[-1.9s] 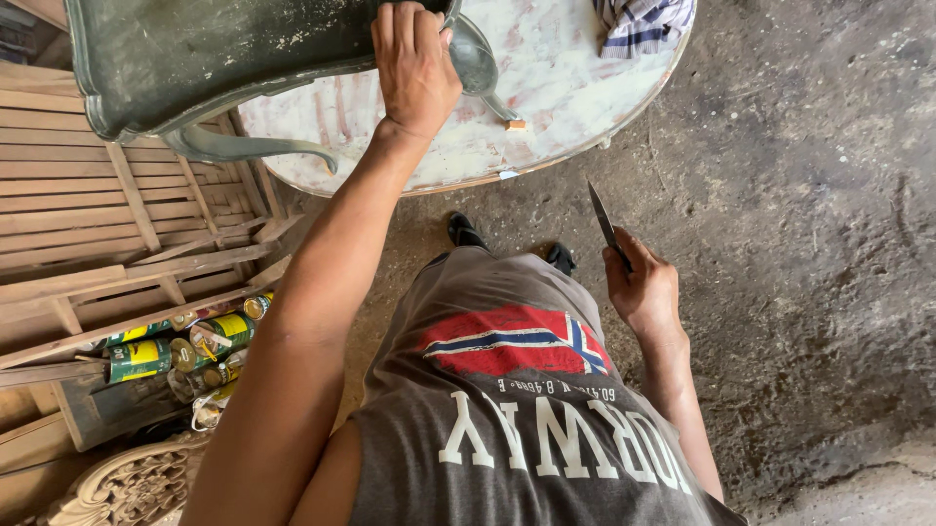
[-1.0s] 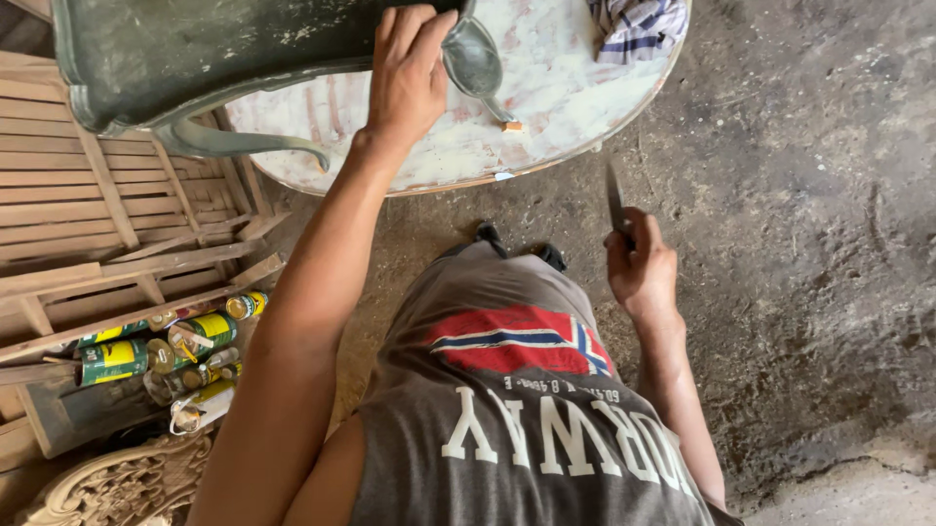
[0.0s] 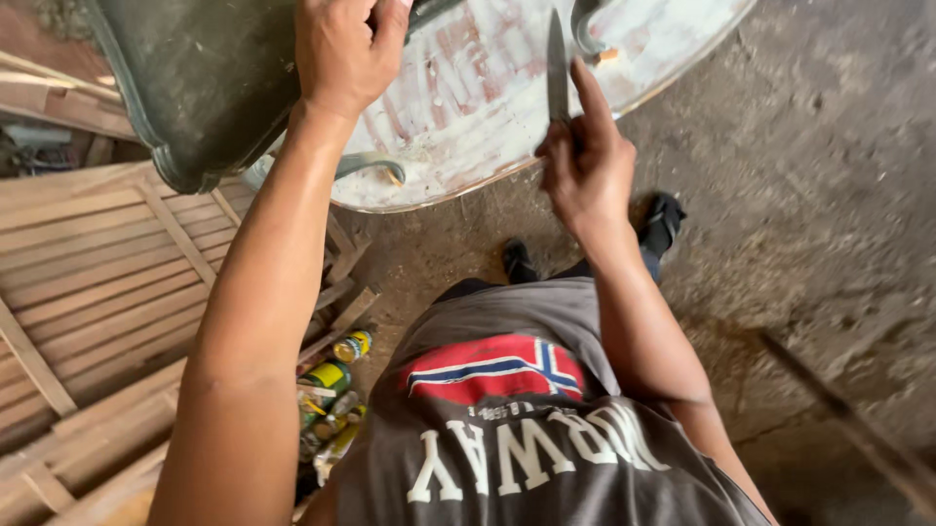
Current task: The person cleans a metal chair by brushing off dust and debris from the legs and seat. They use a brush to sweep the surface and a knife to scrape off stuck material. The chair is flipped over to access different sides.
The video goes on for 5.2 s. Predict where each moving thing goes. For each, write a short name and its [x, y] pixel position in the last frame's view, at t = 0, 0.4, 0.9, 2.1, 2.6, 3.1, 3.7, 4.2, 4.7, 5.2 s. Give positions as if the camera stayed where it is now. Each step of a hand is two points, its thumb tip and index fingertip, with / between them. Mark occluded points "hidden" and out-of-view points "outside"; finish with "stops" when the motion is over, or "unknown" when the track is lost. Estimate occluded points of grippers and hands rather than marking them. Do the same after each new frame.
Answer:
knife with dark handle: [557, 85] [527, 49] [496, 58] [392, 108] [398, 100] [415, 136] [623, 60] outside outside outside
left hand: outside/[381, 11] [401, 32]/outside [385, 33]/outside unknown
right hand: [560, 129]/[578, 63] [523, 72]/[550, 21] [485, 78]/[519, 26] [392, 152]/[410, 94] [391, 146]/[416, 87] [414, 176]/[424, 119] [627, 108]/[646, 52] outside outside outside

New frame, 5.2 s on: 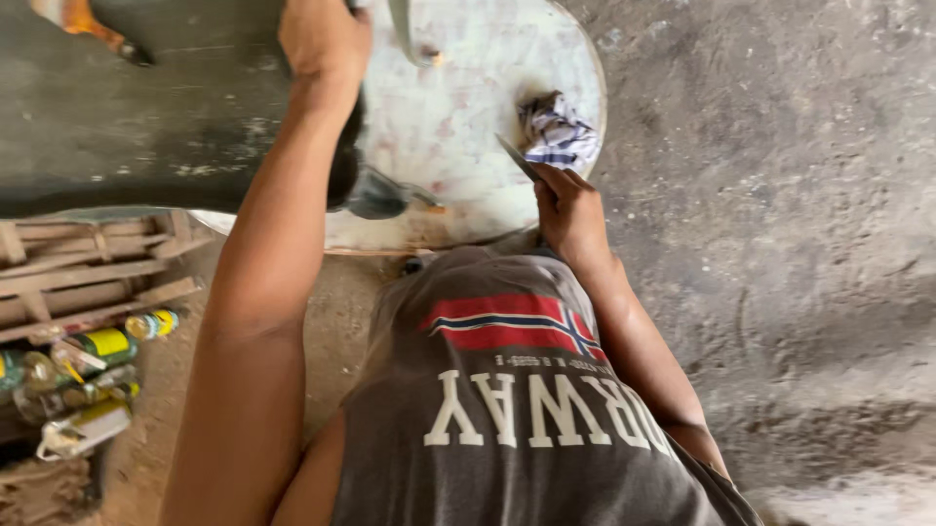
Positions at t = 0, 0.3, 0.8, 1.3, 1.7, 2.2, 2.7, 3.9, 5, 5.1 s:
knife with dark handle: [521, 161] [553, 128] [544, 135] [557, 139] [558, 143] [573, 144] [552, 159] [537, 199] [416, 85] [414, 95]
left hand: [364, 20]/[341, 2] [374, 67]/[352, 59] [375, 86]/[348, 94] [367, 111]/[356, 92] [372, 107]/[356, 107] [367, 118]/[358, 96] [370, 109]/[360, 99] [367, 127]/[364, 131] [340, 77]/[317, 80] [342, 78]/[317, 79]
right hand: [536, 189]/[533, 169] [579, 154]/[573, 136] [572, 147]/[562, 132] [581, 150]/[571, 135] [584, 154]/[576, 139] [598, 157]/[589, 142] [580, 168]/[569, 154] [563, 214]/[558, 204] [439, 109]/[413, 67] [441, 117]/[413, 73]

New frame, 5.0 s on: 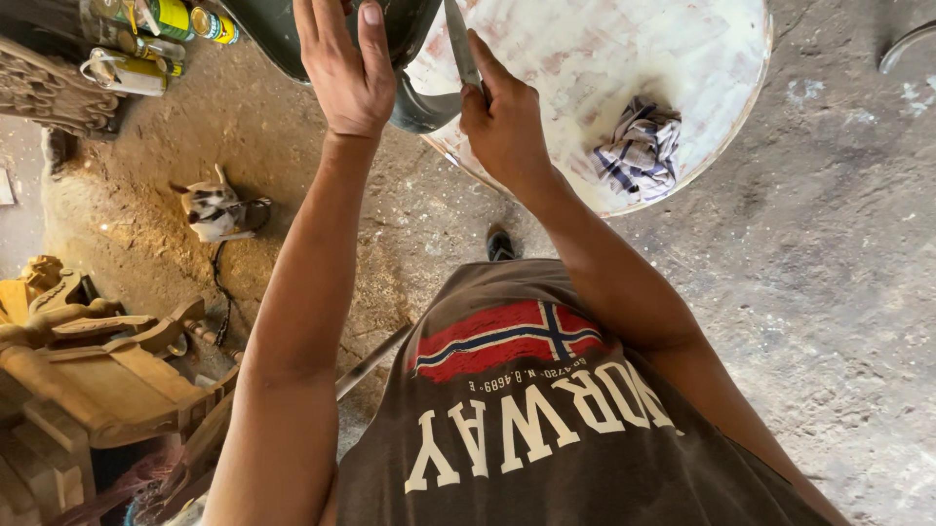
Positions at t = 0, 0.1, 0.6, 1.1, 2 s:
knife with dark handle: [462, 50] [454, 59] [437, 92] outside outside
left hand: [368, 5]/outside [369, 8]/outside [375, 22]/outside [395, 22]/outside [415, 16]/outside
right hand: [471, 88]/[471, 29] [468, 98]/[467, 36] [448, 138]/[446, 82] outside outside

